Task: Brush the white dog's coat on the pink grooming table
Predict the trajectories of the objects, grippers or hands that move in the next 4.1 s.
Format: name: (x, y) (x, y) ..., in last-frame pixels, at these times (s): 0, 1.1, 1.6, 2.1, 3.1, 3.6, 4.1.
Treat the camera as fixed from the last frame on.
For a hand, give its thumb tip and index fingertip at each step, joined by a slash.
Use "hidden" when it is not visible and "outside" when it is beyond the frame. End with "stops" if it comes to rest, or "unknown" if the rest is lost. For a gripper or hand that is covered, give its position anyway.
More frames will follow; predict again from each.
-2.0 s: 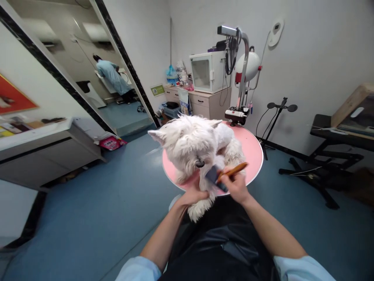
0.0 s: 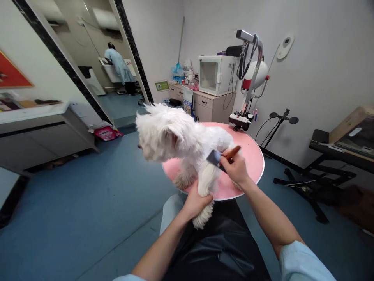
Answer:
slicker brush with wooden handle: (222, 158) (235, 166) (228, 164) (221, 170) (213, 188) (221, 182) (224, 165)
fluffy white dog: (191, 148) (190, 150) (188, 149) (191, 148) (196, 148) (199, 145) (194, 143)
left hand: (211, 196)/(206, 180) (205, 205)/(210, 175) (206, 208)/(211, 180) (208, 205)/(210, 177) (198, 188)/(202, 192) (205, 192)/(206, 182) (204, 197)/(196, 180)
right hand: (218, 164)/(220, 164) (228, 169)/(231, 171) (224, 169)/(227, 170) (223, 170)/(225, 171) (223, 179)/(223, 179) (226, 169)/(226, 170) (222, 158)/(224, 160)

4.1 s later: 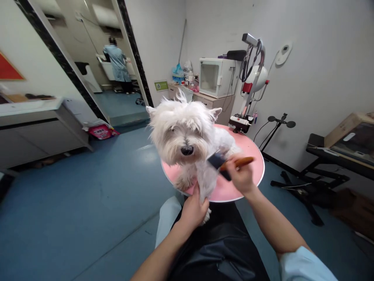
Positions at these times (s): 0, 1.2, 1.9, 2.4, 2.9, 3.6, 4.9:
slicker brush with wooden handle: (227, 165) (223, 145) (209, 183) (219, 177) (234, 178) (239, 173) (220, 173)
fluffy white dog: (195, 142) (192, 141) (197, 140) (199, 140) (203, 144) (211, 148) (196, 153)
left hand: (205, 197)/(197, 180) (205, 202)/(211, 186) (207, 209)/(214, 200) (209, 208)/(217, 206) (208, 205)/(193, 182) (211, 206)/(204, 184) (206, 210)/(199, 187)
right hand: (225, 158)/(227, 159) (222, 149)/(225, 155) (216, 164)/(219, 169) (223, 163)/(223, 165) (235, 168)/(235, 170) (241, 171)/(240, 175) (225, 161)/(226, 165)

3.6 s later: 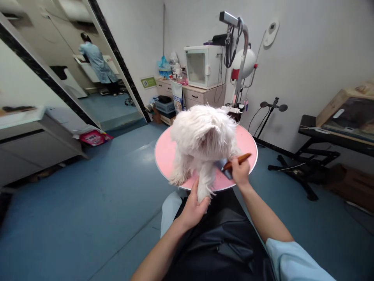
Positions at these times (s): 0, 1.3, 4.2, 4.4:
slicker brush with wooden handle: (231, 164) (213, 166) (217, 150) (216, 154)
fluffy white dog: (203, 142) (189, 149) hidden (191, 151)
right hand: (233, 162)/(233, 166) (217, 153)/(219, 158) (216, 150)/(220, 150) (215, 149)/(220, 150)

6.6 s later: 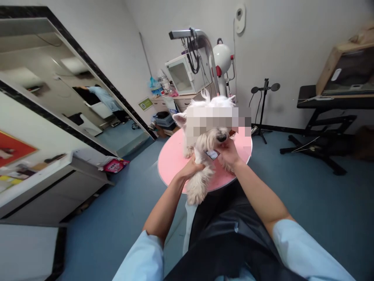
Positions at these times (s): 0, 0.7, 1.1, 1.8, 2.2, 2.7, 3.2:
slicker brush with wooden handle: (215, 153) (219, 176) (243, 163) (235, 167) (248, 167) stops
fluffy white dog: hidden (216, 149) (215, 146) (209, 141) (206, 144) hidden hidden
right hand: (212, 146)/(215, 149) (227, 167)/(227, 169) (234, 161)/(234, 164) (234, 166)/(235, 167) (240, 165)/(240, 165) (238, 162)/(239, 163) (237, 163)/(239, 164)

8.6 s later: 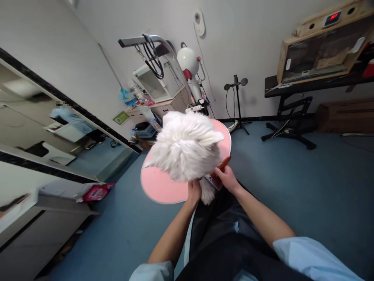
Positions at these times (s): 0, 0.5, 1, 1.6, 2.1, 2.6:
slicker brush with wooden handle: (219, 173) (231, 161) (233, 162) (221, 166) (220, 162) (217, 185)
fluffy white dog: (188, 150) (199, 146) (202, 146) (185, 147) (182, 148) hidden
left hand: (197, 175)/(202, 177) (197, 177)/(199, 183) (197, 178)/(201, 181) stops
right hand: (216, 169)/(218, 170) (217, 159)/(219, 159) (220, 162)/(221, 163) (214, 162)/(218, 164) (212, 160)/(216, 161) (211, 179)/(215, 178)

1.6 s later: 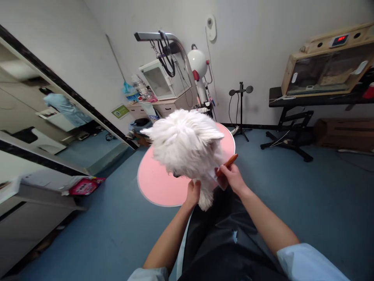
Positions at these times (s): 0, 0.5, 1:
slicker brush with wooden handle: (224, 169) (224, 165) (219, 188)
right hand: (218, 165)/(221, 166) (216, 162)/(220, 164) (213, 181)/(217, 181)

